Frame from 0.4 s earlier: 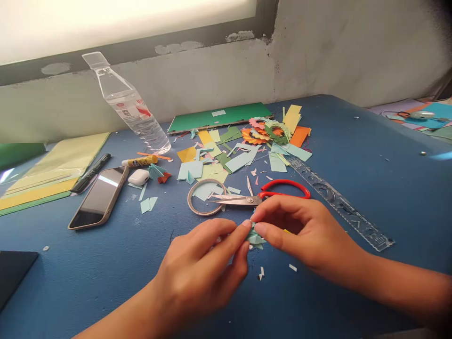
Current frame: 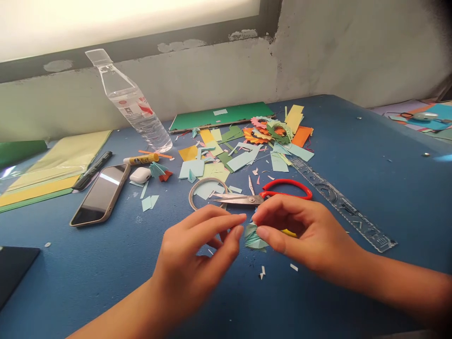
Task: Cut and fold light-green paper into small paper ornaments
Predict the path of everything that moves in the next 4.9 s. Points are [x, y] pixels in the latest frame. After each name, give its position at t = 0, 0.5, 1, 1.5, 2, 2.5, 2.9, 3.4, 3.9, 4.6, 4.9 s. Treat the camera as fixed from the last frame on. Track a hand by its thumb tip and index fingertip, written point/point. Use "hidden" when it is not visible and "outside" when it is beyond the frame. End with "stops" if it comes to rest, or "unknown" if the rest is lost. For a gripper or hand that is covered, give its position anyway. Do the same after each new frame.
light-green folded paper ornament: [254, 237] [252, 248] [255, 244] [251, 249] [251, 243] [253, 239] [253, 240] [253, 241] [257, 240] [255, 232] [257, 236]
left hand: [237, 233]/[249, 226] [242, 236]/[250, 249] [241, 237]/[257, 244] [239, 243]/[252, 253] [237, 237]/[249, 247] [239, 240]/[248, 250] [237, 239]/[248, 250] [240, 237]/[245, 251] [248, 232]/[253, 240] [235, 235]/[244, 237] [232, 240]/[250, 238]
right hand: [256, 233]/[255, 227] [254, 248]/[251, 239] [256, 238]/[257, 233] [253, 249]/[251, 245] [255, 242]/[255, 240] [258, 235]/[259, 234] [259, 236]/[260, 237] [256, 236]/[259, 237] [256, 232]/[261, 231] [259, 227]/[263, 228] [258, 230]/[261, 232]

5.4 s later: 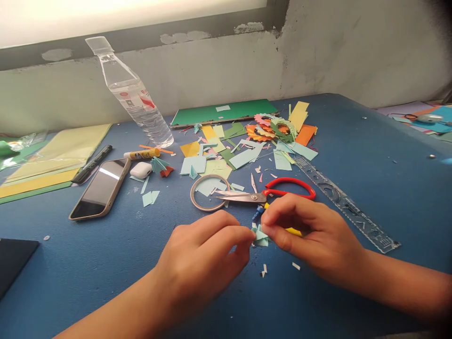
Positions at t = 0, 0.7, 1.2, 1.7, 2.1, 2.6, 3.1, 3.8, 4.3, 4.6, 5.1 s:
light-green folded paper ornament: [261, 236] [261, 234] [257, 231] [256, 229] [255, 228] [256, 231] [257, 230] [258, 232] [254, 237] stops
left hand: [236, 235]/[252, 242] [243, 235]/[259, 221] [255, 235]/[253, 230] [260, 236]/[260, 226] [257, 237]/[256, 231] [259, 239]/[257, 233] [261, 238]/[258, 232] [266, 246]/[262, 235] [255, 233]/[263, 233] [252, 232]/[264, 230] [260, 238]/[257, 235]
right hand: [262, 230]/[265, 231] [262, 225]/[264, 225] [260, 255]/[254, 227] [262, 243]/[270, 234] [264, 239]/[267, 243] [267, 240]/[267, 244] [269, 233]/[267, 242] [266, 233]/[266, 242] [265, 240]/[265, 242] [260, 252]/[265, 246] [266, 241]/[265, 246]

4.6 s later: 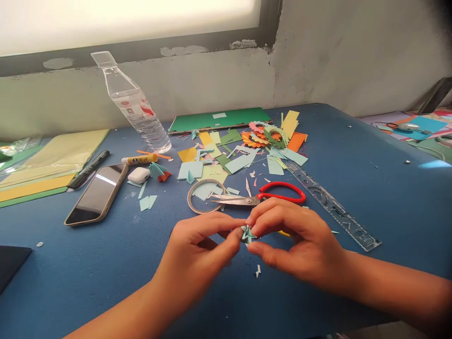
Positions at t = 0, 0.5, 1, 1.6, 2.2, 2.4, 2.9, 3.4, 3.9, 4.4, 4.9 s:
light-green folded paper ornament: [247, 234] [249, 235] [250, 238] [250, 241] [251, 239] [248, 239] [246, 240] [249, 241] [244, 241] [244, 245] [244, 245]
scissors with red and yellow handles: [254, 201] [254, 201] [254, 201] [254, 201] [254, 201] [254, 201] [254, 201] [254, 201] [254, 202] [252, 202] [269, 177]
left hand: [245, 233]/[256, 230] [252, 238]/[250, 235] [253, 244]/[255, 234] [250, 233]/[255, 238] [250, 233]/[254, 238] [249, 230]/[252, 237] [249, 229]/[250, 239] [250, 238]/[252, 243] [243, 238]/[247, 238] [210, 209]/[209, 212] [214, 209]/[218, 186]
right hand: [253, 250]/[257, 244] [258, 240]/[257, 244] [258, 249]/[255, 247] [261, 250]/[253, 242] [262, 248]/[256, 245] [262, 247]/[255, 244] [267, 255]/[258, 244] [262, 261]/[257, 245] [271, 200]/[268, 203] [278, 221]/[276, 204] [274, 192]/[278, 181]

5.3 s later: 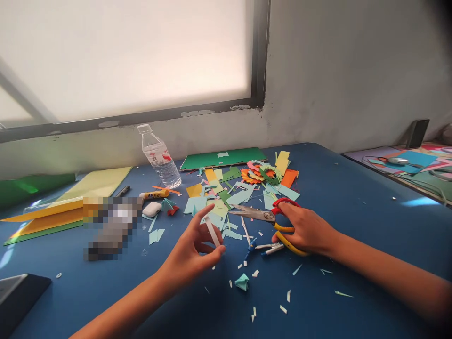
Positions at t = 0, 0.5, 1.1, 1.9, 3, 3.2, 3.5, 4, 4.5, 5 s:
light-green folded paper ornament: [242, 282] [242, 282] [242, 282] [242, 282] [242, 282] [242, 282] [242, 282] [243, 277] [244, 272] [245, 267]
scissors with red and yellow handles: [270, 217] [272, 220] [274, 232] [274, 240] [270, 207] stops
thin roll of white tape: [212, 234] [215, 237] [221, 250] [223, 255] [198, 243] stops
left hand: [226, 245]/[216, 207] [223, 252]/[222, 220] [227, 271]/[229, 224] [229, 284]/[237, 238] [229, 248]/[234, 236] [229, 253]/[238, 225] [235, 268]/[239, 222] [253, 265]/[243, 213] [246, 275]/[247, 254] [245, 272]/[246, 266]
right hand: [271, 236]/[280, 222] [274, 240]/[286, 223] [278, 251]/[287, 234] [278, 262]/[291, 243] [267, 227]/[265, 230] [245, 237]/[243, 238] [240, 231]/[240, 233] [245, 220]/[244, 222] [252, 234]/[253, 239] [251, 267]/[253, 262]

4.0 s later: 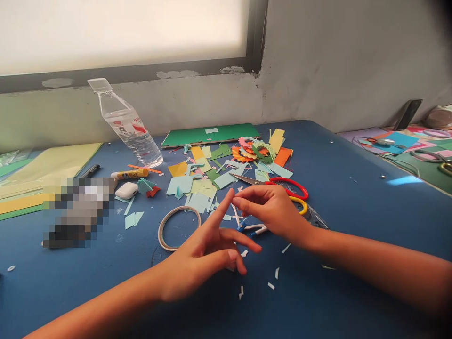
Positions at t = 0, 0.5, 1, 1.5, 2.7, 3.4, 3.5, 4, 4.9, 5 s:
light-green folded paper ornament: [229, 261] [230, 256] [231, 250] [232, 252] [229, 241] [226, 232] [224, 231] [221, 227] [229, 237] [231, 240]
left hand: [240, 252]/[231, 194] [233, 259]/[235, 237] [231, 256]/[232, 250] [232, 257]/[235, 245] [225, 245]/[239, 235] [217, 240]/[228, 231] [218, 236]/[227, 228] [221, 234]/[226, 225] [224, 246]/[238, 230] [227, 249]/[242, 235]
right hand: [233, 202]/[232, 205] [240, 218]/[241, 222] [238, 252]/[241, 246] [235, 253]/[239, 237] [241, 255]/[229, 254] [235, 267]/[223, 229] [235, 271]/[223, 228] [240, 307]/[221, 229] [244, 258]/[231, 245] [241, 257]/[234, 249]

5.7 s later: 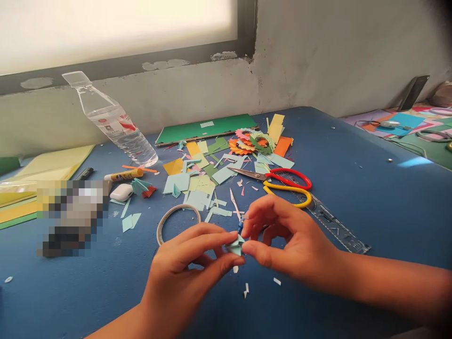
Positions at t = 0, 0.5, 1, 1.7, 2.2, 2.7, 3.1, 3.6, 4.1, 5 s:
light-green folded paper ornament: [236, 246] [241, 249] [241, 250] [238, 249] [237, 248] [238, 248] [238, 249] [237, 244] [228, 231] [224, 217]
left hand: [235, 255]/[246, 238] [233, 258]/[244, 250] [234, 255]/[247, 243] [240, 244]/[243, 236] [238, 239]/[243, 233] [239, 240]/[242, 231] [242, 242]/[245, 232] [242, 241]/[245, 233] [230, 226]/[232, 222] [225, 218]/[225, 215]
right hand: [244, 254]/[246, 229] [248, 251]/[249, 235] [248, 250]/[242, 227] [244, 248]/[239, 233] [246, 245]/[243, 250] [249, 244]/[244, 252] [251, 250]/[244, 247] [246, 252]/[252, 250] [238, 229]/[234, 235] [234, 242]/[225, 220]

